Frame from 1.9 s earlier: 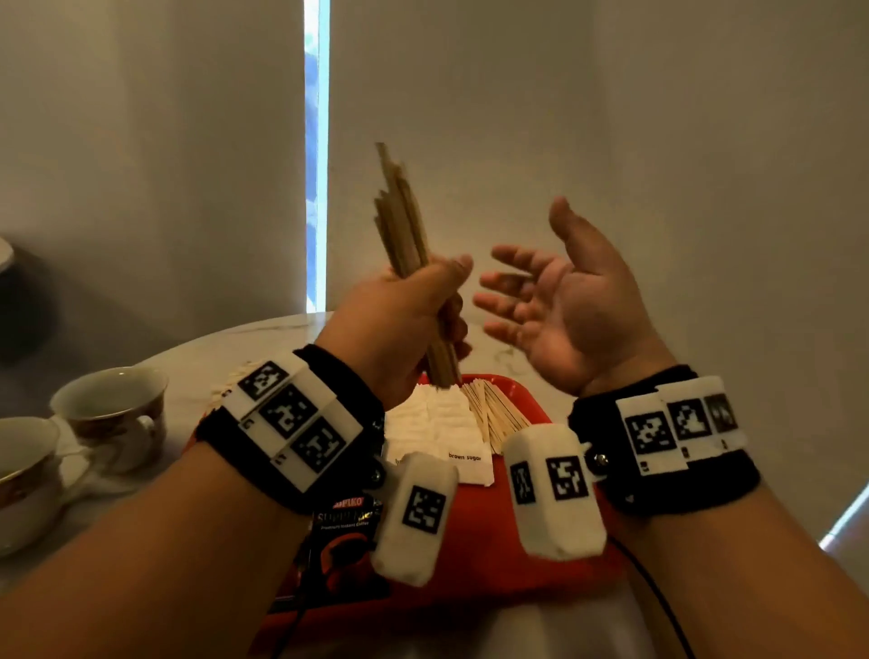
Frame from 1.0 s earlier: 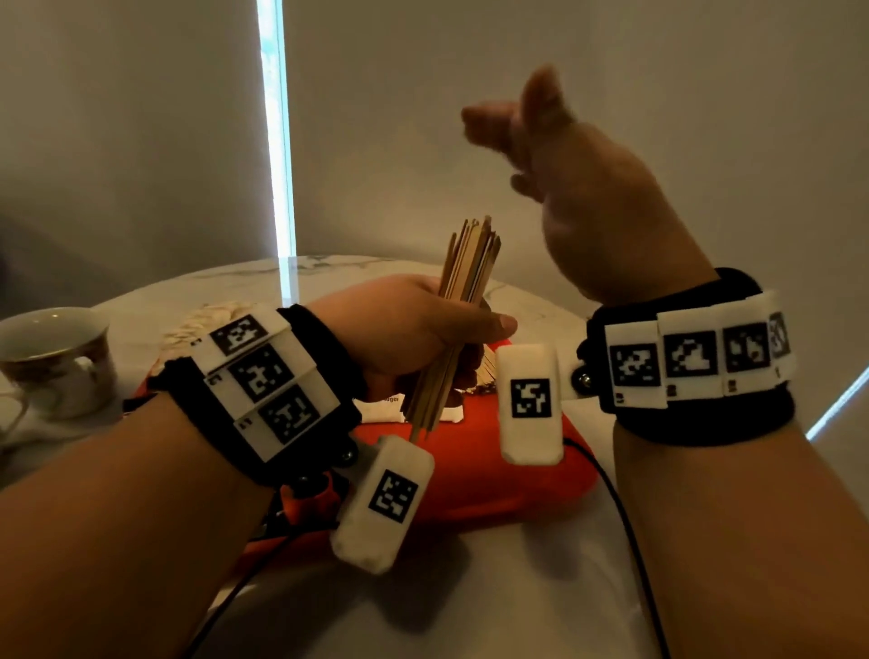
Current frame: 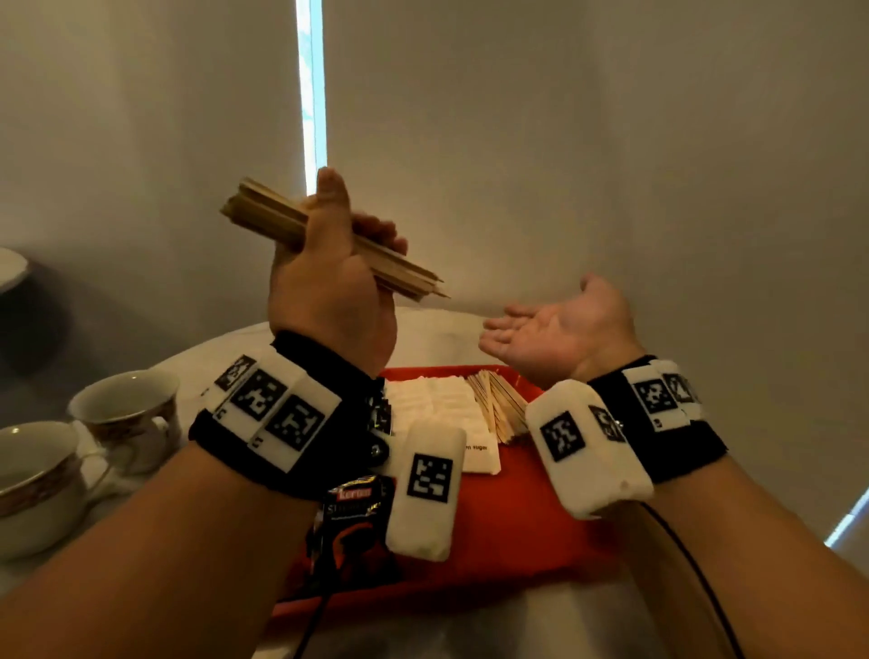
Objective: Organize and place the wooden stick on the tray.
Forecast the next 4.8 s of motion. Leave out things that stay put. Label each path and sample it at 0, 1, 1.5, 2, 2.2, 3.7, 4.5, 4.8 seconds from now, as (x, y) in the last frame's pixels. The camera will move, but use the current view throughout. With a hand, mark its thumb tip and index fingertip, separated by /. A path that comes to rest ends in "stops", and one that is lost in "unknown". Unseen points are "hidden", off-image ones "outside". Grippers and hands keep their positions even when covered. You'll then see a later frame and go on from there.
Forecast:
bundle of wooden stir sticks: (333, 240) (457, 331) (496, 381) (467, 434) (455, 316) (483, 369) (487, 342) (488, 332)
left hand: (337, 183)/(355, 211) (508, 318)/(499, 335) (551, 379)/(533, 398) (521, 379)/(520, 379) (505, 279)/(500, 300) (535, 375)/(521, 382) (520, 358)/(521, 357) (520, 342)/(523, 351)
right hand: (577, 262)/(498, 305) (645, 147)/(555, 190) (483, 235)/(457, 256) (434, 272)/(437, 312) (593, 178)/(514, 213) (550, 184)/(520, 162) (469, 289)/(426, 264) (447, 255)/(440, 222)

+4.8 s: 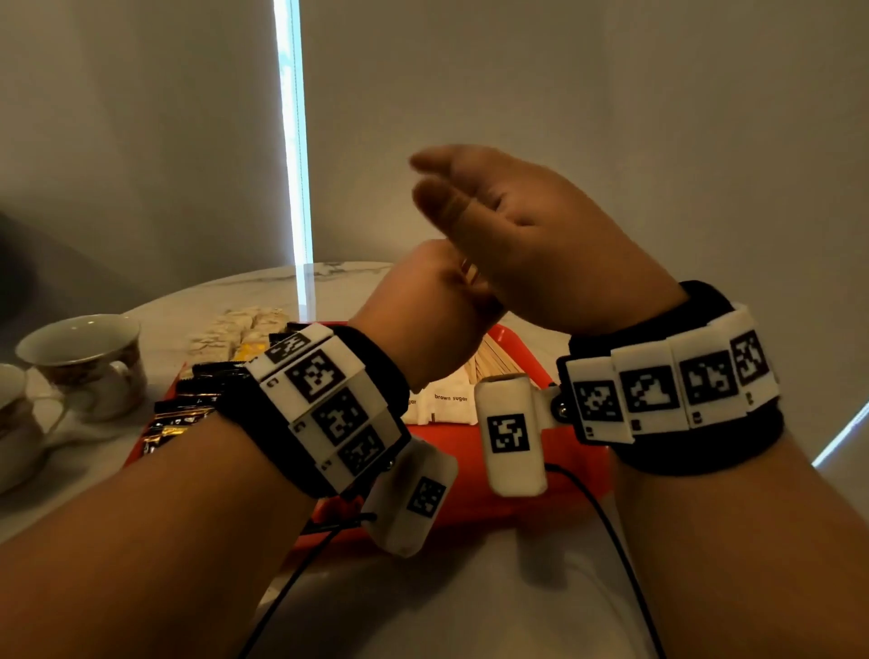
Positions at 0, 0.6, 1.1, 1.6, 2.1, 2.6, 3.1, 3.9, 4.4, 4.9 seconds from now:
bundle of wooden stir sticks: (468, 272) (351, 179) (411, 227) (483, 295) (485, 336) (483, 352) (479, 354) (477, 355) stops
left hand: (502, 285)/(504, 291) (392, 116)/(388, 161) (456, 170)/(464, 230) (407, 208)/(409, 264) (384, 247)/(404, 260) (382, 252)/(403, 259) (382, 244)/(405, 264) stops
right hand: (422, 177)/(417, 147) (450, 183)/(349, 235) (417, 273)/(409, 266) (481, 319)/(482, 324) (503, 351)/(511, 353) (474, 352)/(496, 349) (467, 346)/(491, 342) (505, 402)/(476, 352) (496, 386)/(494, 381) (499, 373)/(503, 381)

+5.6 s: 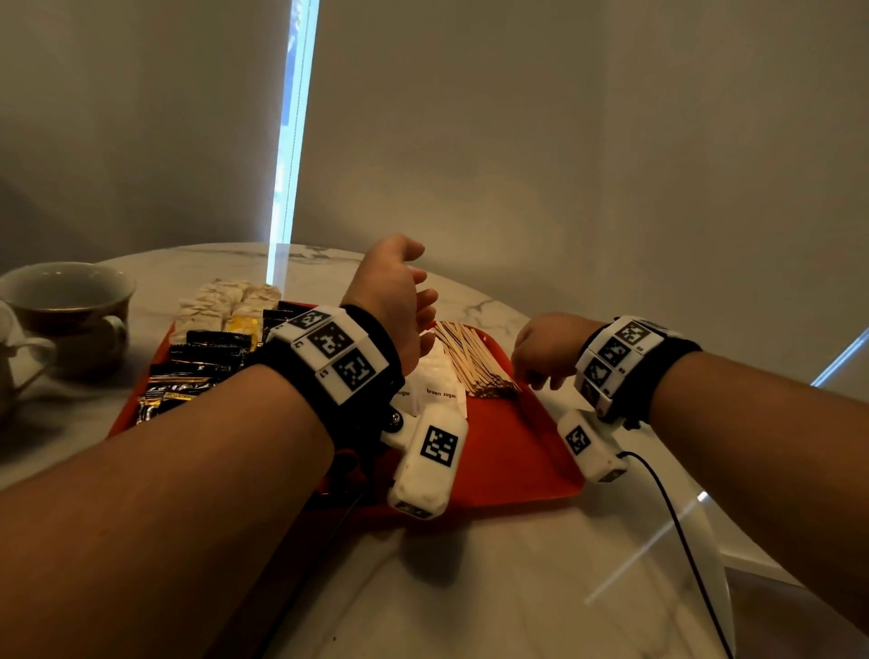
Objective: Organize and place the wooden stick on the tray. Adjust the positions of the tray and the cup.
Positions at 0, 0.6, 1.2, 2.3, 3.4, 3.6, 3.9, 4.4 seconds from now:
red plastic tray: (360, 397) (358, 392) (411, 357) (308, 297) (308, 298) (305, 296) (298, 290) (293, 287)
left hand: (421, 252)/(436, 276) (521, 355)/(522, 383) (505, 378)/(502, 410) (337, 307)/(338, 332) (291, 318)/(287, 322) (283, 312)/(280, 311) (275, 304)/(275, 304) (269, 301)/(263, 302)
right hand: (514, 371)/(522, 381) (547, 434)/(544, 431) (551, 405)/(559, 409) (443, 344)/(438, 339) (433, 337)/(436, 348) (432, 339)/(437, 349) (426, 327)/(427, 337) (423, 333)/(423, 330)

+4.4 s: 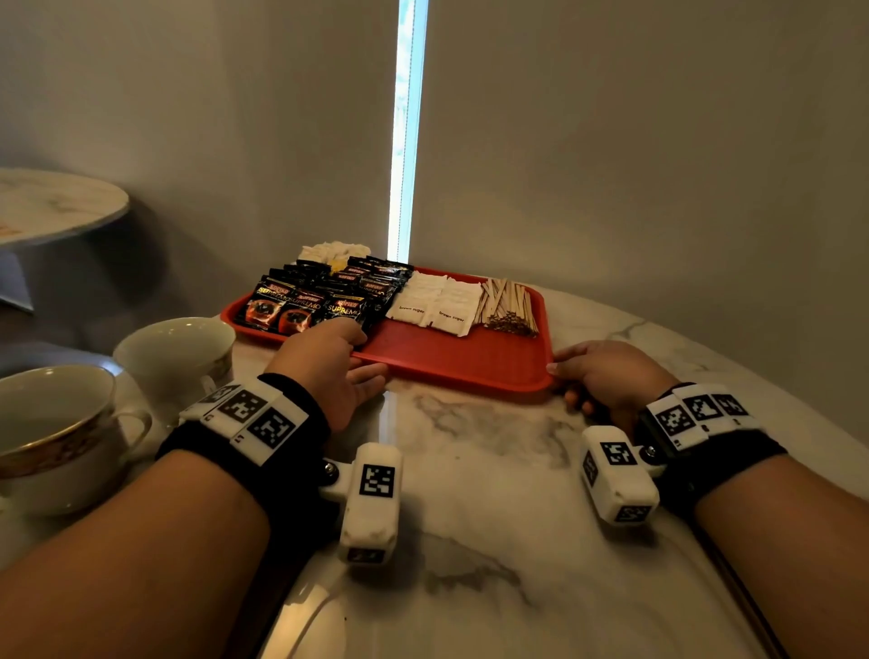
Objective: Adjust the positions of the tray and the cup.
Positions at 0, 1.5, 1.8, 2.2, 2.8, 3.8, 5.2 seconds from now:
white teacup with patterned band: (48, 436) (48, 436) (48, 436) (48, 436) outside (353, 186) (627, 316)
white teacup with patterned band: (175, 365) (175, 365) (175, 365) (175, 365) (177, 363) (581, 271) (669, 337)
left hand: (369, 341)/(364, 341) (374, 341)/(369, 346) (377, 335)/(383, 338) (247, 306)/(276, 302) (179, 442)/(168, 394) (368, 214)/(380, 228) (620, 328)/(618, 335)
right hand: (551, 372)/(550, 368) (562, 363)/(557, 379) (572, 359)/(573, 371) (489, 324)/(488, 332) (204, 392)/(196, 404) (618, 289)/(599, 289) (689, 349)/(673, 350)

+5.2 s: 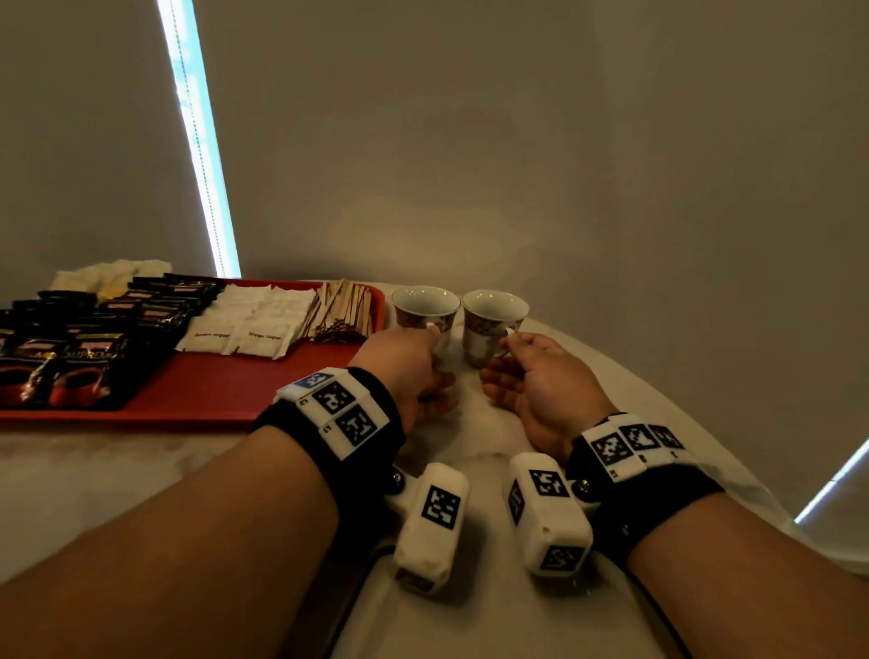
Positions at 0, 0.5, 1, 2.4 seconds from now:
left hand: (436, 327)/(438, 334) (457, 339)/(454, 330) (453, 328)/(443, 312) (458, 327)/(450, 313)
right hand: (509, 338)/(497, 340) (499, 339)/(495, 335) (500, 336)/(498, 329) (496, 329)/(486, 315)

